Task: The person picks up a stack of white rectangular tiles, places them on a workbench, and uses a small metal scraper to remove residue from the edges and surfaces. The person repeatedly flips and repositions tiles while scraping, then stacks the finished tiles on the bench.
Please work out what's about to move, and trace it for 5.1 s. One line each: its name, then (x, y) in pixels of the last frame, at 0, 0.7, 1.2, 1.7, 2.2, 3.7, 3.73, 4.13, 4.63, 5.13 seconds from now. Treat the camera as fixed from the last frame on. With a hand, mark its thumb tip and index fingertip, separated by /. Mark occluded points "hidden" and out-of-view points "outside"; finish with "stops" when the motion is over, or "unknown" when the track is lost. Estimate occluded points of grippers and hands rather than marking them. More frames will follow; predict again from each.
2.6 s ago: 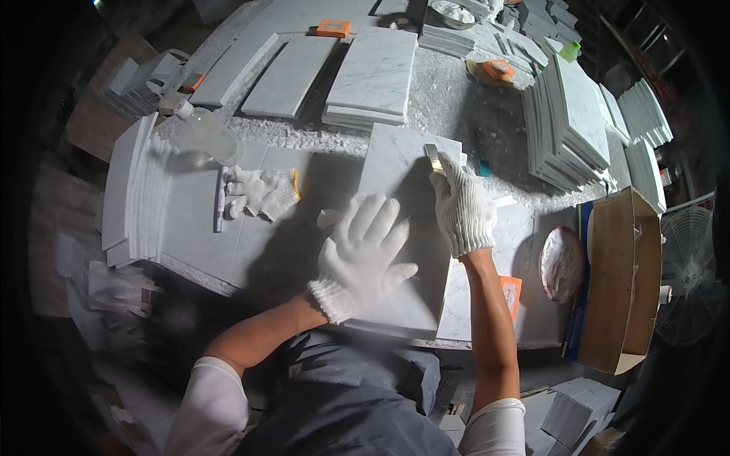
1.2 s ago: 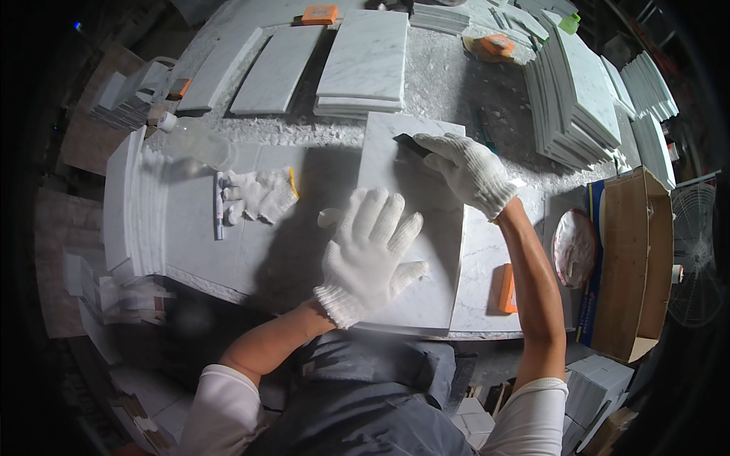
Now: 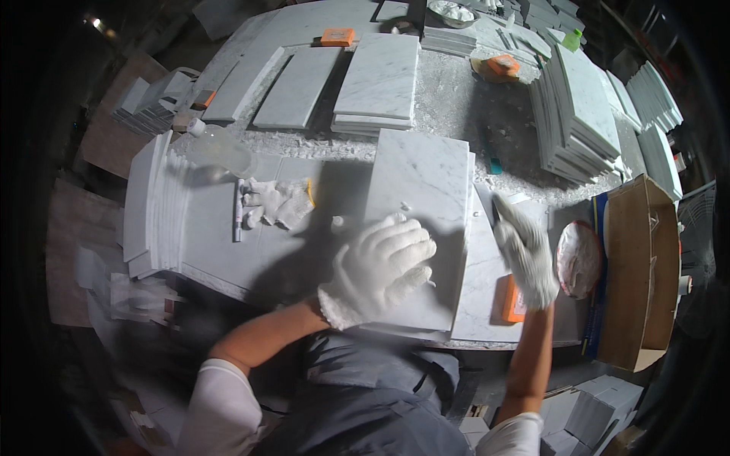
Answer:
small metal scraper: (500, 209) (521, 295) (438, 151) (424, 152) (421, 146) (460, 285) (458, 285) (424, 298) (451, 292) (446, 264)
white marble tile: (415, 222) (415, 222) (415, 222) (415, 222) (415, 222) (413, 225) (412, 224) (401, 238) (414, 224) (335, 163)
left hand: (429, 270)/(429, 239) (444, 214)/(442, 176) (448, 323)/(453, 278) (451, 320)/(453, 277) (450, 320)/(451, 276) (354, 277)/(348, 257) (356, 274)/(348, 254) (368, 247)/(352, 238) (377, 238)/(380, 230) (263, 189)/(275, 186)
right hand: (491, 228)/(491, 198) (512, 306)/(501, 296) (457, 170)/(456, 148) (454, 160)/(440, 148) (450, 160)/(437, 147) (463, 308)/(462, 293) (460, 308)/(460, 292) (436, 323)/(435, 310) (450, 313)/(453, 297) (445, 286)/(445, 272)

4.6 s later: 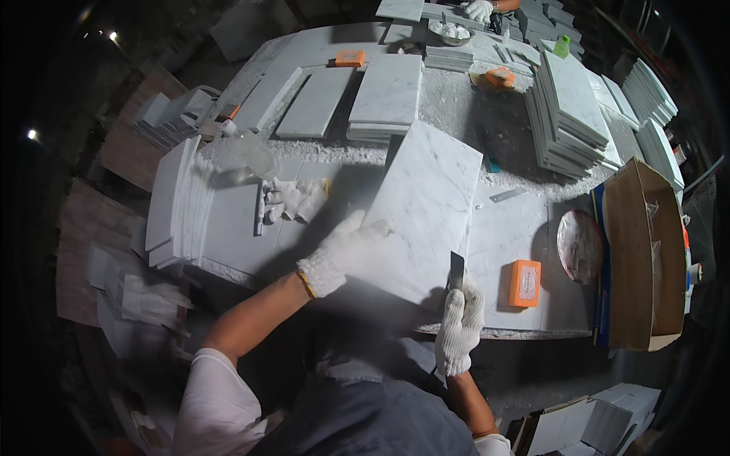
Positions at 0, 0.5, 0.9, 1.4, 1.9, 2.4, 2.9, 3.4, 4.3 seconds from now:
small metal scraper: (456, 271) (449, 243) (428, 236) (433, 236) (435, 241) (436, 244) stops
white marble tile: (419, 207) (351, 160) (307, 162) (310, 147) (318, 140) (316, 136) (318, 136) (321, 140) (391, 83)
left hand: (387, 217)/(390, 216) (288, 178)/(298, 178) (268, 181)/(270, 187) (280, 167)/(279, 168) (283, 155)/(284, 163) (284, 145)/(287, 153) (284, 143)/(288, 150) (287, 149)/(288, 156) (370, 80)/(357, 93)
right hand: (456, 291)/(459, 277) (449, 262)/(449, 252) (438, 250)/(442, 234) (437, 252)/(443, 235) (440, 255)/(440, 244) (439, 257)/(440, 248) (436, 256)/(441, 248) (437, 257)/(440, 248) (432, 254)/(435, 242)

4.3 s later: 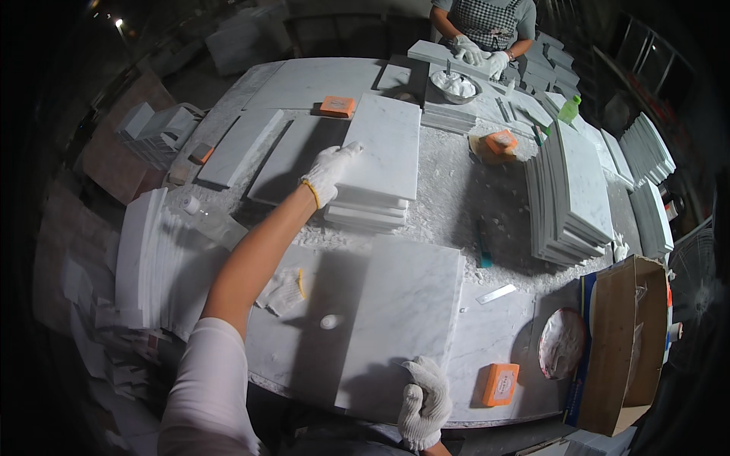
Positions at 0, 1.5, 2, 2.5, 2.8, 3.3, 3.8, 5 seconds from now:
small metal scraper: (411, 374) (450, 394) (454, 405) (509, 376) (502, 379) (430, 384) (434, 397) (460, 371)
white marble tile: (401, 325) (401, 325) (401, 325) (401, 325) (401, 325) (400, 325) (395, 330) (122, 246)
left hand: (357, 146)/(342, 155) (418, 426)/(417, 389) (418, 421)/(414, 409) (448, 310)/(450, 258) outside/(415, 436) (346, 369)/(332, 342) (358, 365)/(341, 355) (96, 280)/(105, 275)
right hand: (409, 385)/(414, 367) (447, 423)/(459, 394) (445, 427)/(444, 413) (494, 392)/(493, 383) (484, 394)/(483, 386) (428, 400)/(433, 389) (427, 413)/(428, 396) (444, 390)/(441, 373)

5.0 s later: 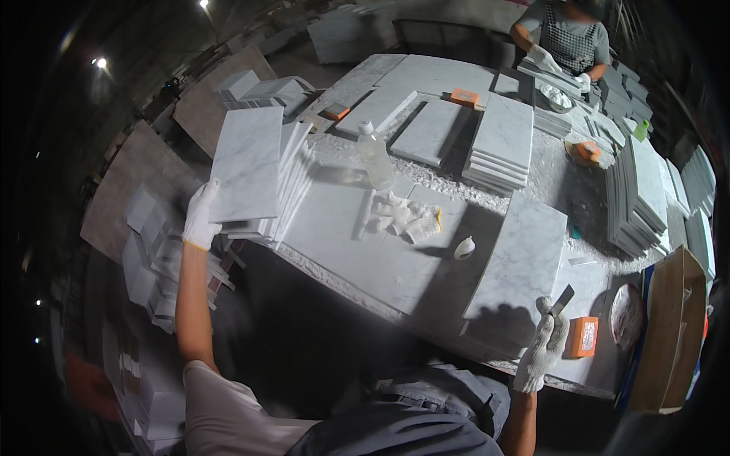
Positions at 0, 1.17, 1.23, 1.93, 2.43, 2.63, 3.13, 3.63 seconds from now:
small metal scraper: (562, 301) (542, 331) (539, 328) (530, 323) (533, 321) (545, 323) (564, 334) (535, 331)
white marble tile: (248, 163) (270, 170) (270, 170) (270, 170) (270, 170) (270, 170) (270, 170) hidden
white marble tile: (519, 268) (519, 268) (519, 266) (517, 265) (518, 266) (518, 262) (517, 260) (298, 173)
left hand: (212, 181)/(219, 184) (488, 305)/(485, 267) (485, 302)/(477, 264) (481, 290)/(468, 267) (481, 284)/(465, 261) (489, 265)/(486, 259) (494, 269)/(472, 254) (253, 206)/(266, 206)
right hand: (549, 318)/(546, 306) (539, 351)/(539, 341) (533, 346)/(533, 338) (531, 338)/(530, 332) (534, 337)/(536, 333) (541, 336)/(539, 331) (544, 345)/(540, 336) (511, 348)/(516, 324)

